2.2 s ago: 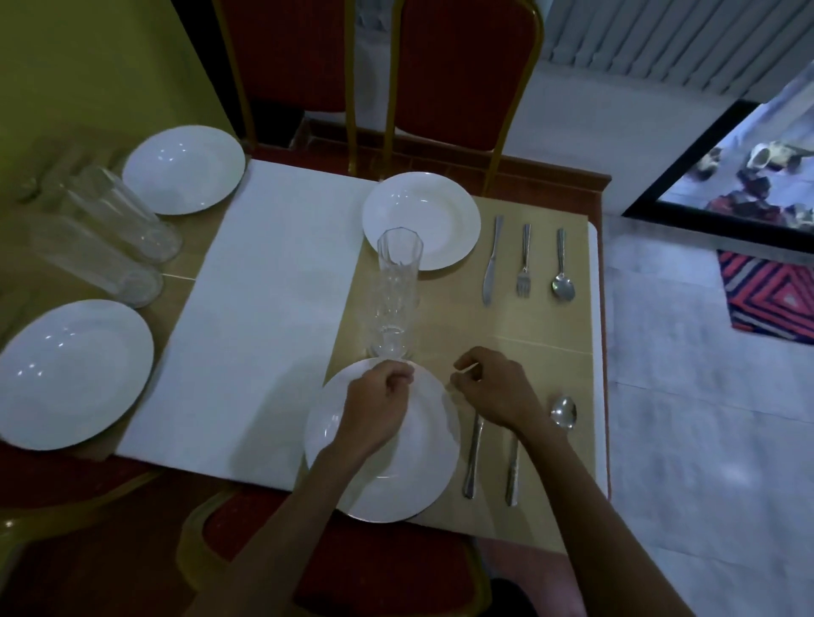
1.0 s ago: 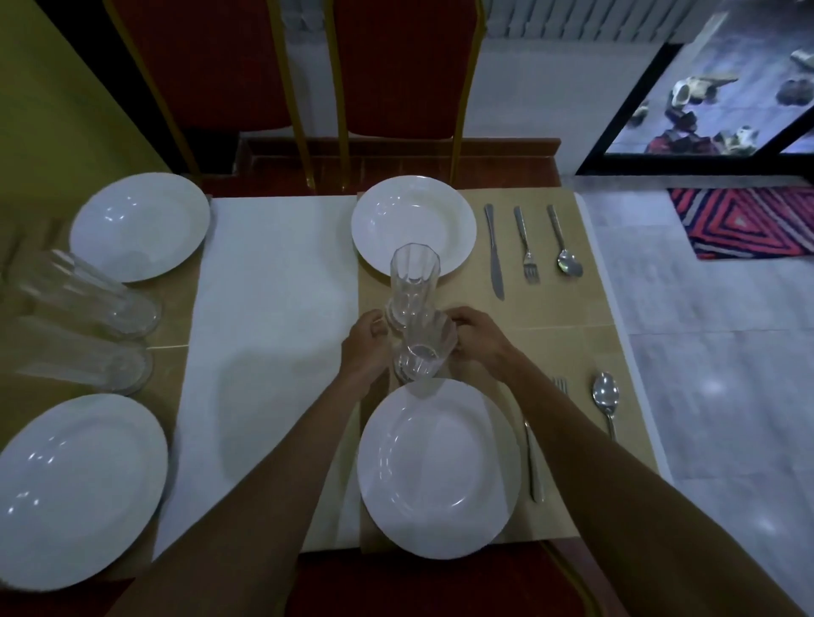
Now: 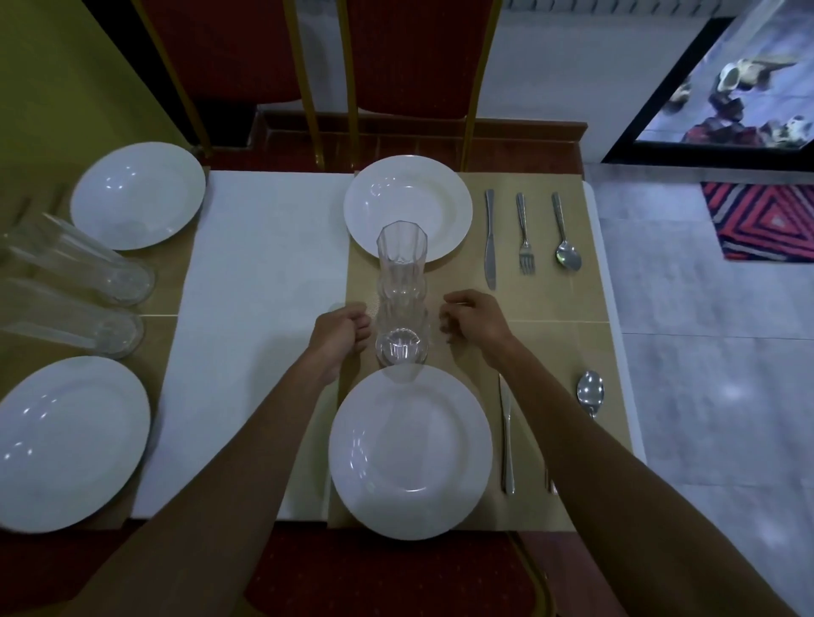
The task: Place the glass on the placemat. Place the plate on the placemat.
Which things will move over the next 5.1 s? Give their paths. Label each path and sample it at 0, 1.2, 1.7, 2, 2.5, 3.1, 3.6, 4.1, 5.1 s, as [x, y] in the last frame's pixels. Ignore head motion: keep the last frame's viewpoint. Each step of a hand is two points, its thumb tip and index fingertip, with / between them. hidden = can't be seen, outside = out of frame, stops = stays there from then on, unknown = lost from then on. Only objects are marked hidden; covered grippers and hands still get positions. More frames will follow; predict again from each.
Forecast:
white round plate: [66, 443] [66, 443] [66, 443] [60, 447] [76, 442] [49, 447] stops
left hand: [360, 327]/[373, 316] [71, 488]/[88, 469] outside outside [6, 389]/[34, 368] [29, 344]/[59, 328] [54, 341]/[83, 323] [73, 292]/[96, 286] [78, 303]/[95, 293]
right hand: [450, 314]/[447, 306] [160, 495]/[162, 501] [113, 452]/[145, 418] [97, 416]/[134, 373] [107, 401]/[136, 371] [102, 356]/[129, 335] [104, 343]/[121, 329] [133, 292]/[145, 285] [137, 294]/[144, 277]

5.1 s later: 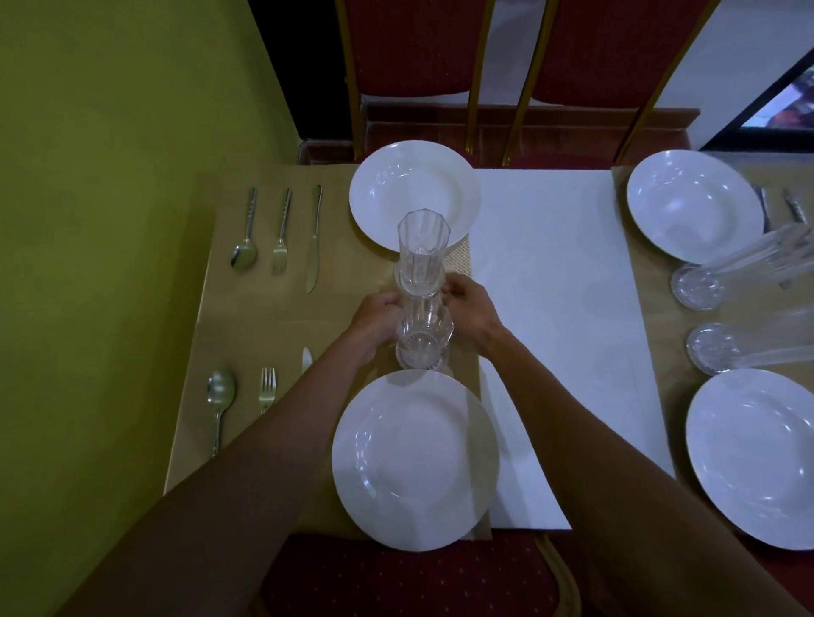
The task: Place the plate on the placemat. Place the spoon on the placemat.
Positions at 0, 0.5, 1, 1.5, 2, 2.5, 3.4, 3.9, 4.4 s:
metal spoon: [219, 407] [219, 407] [219, 407] [219, 407] [219, 407] [194, 435] [108, 473] outside outside
metal fork: [267, 388] [267, 388] [267, 388] [267, 388] [282, 419] [278, 420] [255, 432] [257, 430] [266, 416]
metal dinner knife: [307, 361] [307, 361] [307, 361] [307, 361] [307, 361] [307, 361] [295, 425] [308, 422] [313, 421]
left hand: [410, 312]/[420, 301] [370, 340]/[382, 329] [274, 391]/[283, 382] [242, 423]/[243, 425] [203, 439]/[196, 435] [217, 447]/[210, 432] [215, 448]/[214, 430] [245, 447]/[240, 445] [257, 448]/[253, 439]
right hand: [447, 301]/[439, 283] [481, 351]/[471, 345] [351, 417]/[350, 427] [298, 432]/[299, 447] [248, 438]/[266, 437] [256, 435]/[271, 432] [292, 416]/[307, 414] [307, 420]/[323, 406] [312, 420]/[324, 407]

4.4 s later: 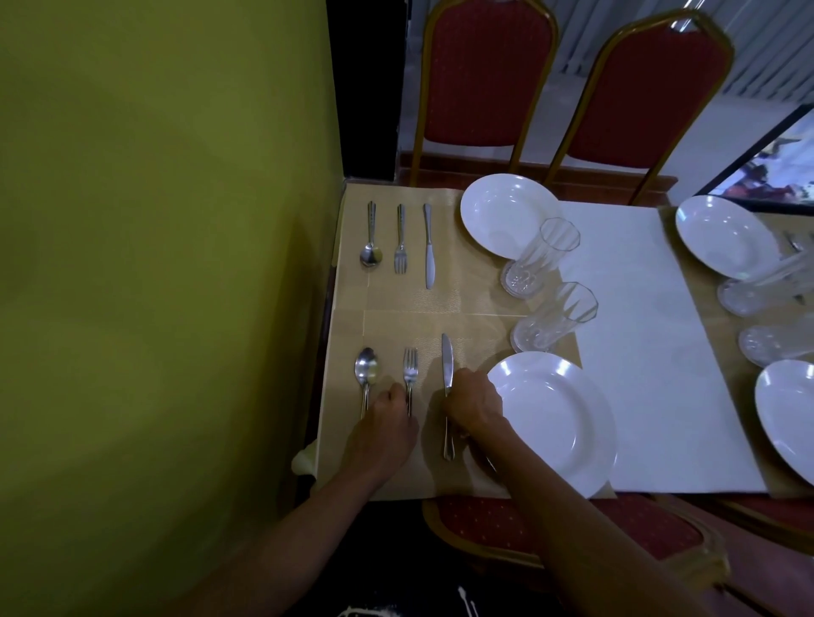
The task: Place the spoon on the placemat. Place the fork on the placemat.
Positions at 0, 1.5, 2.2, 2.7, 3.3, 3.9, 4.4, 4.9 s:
metal fork: [410, 388] [410, 401] [410, 399] [411, 399] [410, 401] stops
left hand: [411, 413]/[406, 405] [415, 421]/[409, 404] [417, 422]/[413, 403] [410, 419]/[406, 411] [382, 346]/[386, 338] [363, 336]/[368, 328] [359, 302]/[362, 289] [356, 282]/[349, 258]
right hand: [450, 393]/[454, 384] [457, 397]/[461, 386] [455, 395]/[458, 385] [452, 394]/[458, 386] [412, 400]/[422, 409] [410, 401]/[417, 406] [421, 383]/[424, 397] [431, 293]/[429, 300]

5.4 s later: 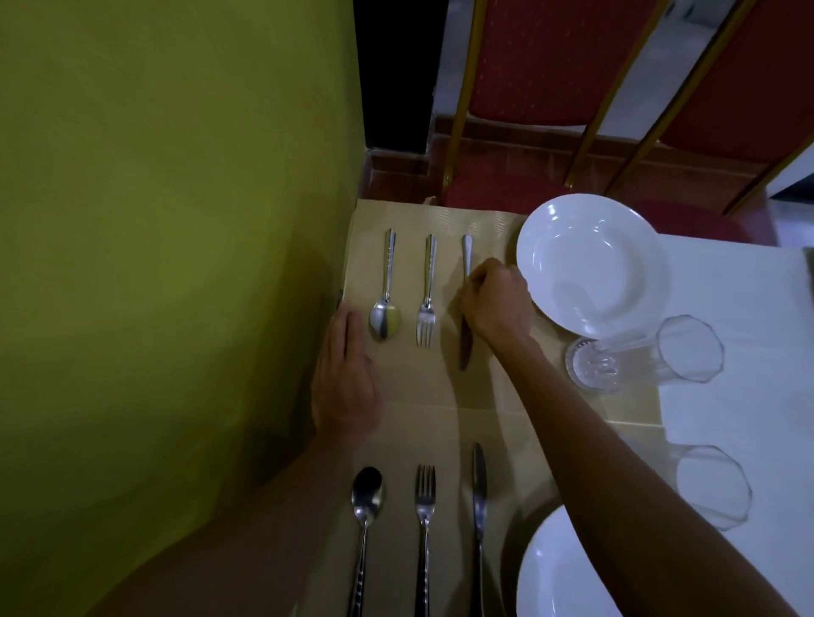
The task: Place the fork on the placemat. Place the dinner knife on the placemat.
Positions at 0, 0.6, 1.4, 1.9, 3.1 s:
metal dinner knife: [467, 302] [477, 301] [477, 252] stops
right hand: [475, 280]/[475, 280] [475, 285]/[479, 297] [437, 266]/[444, 273] [439, 274]/[446, 279] [468, 367]/[462, 373]

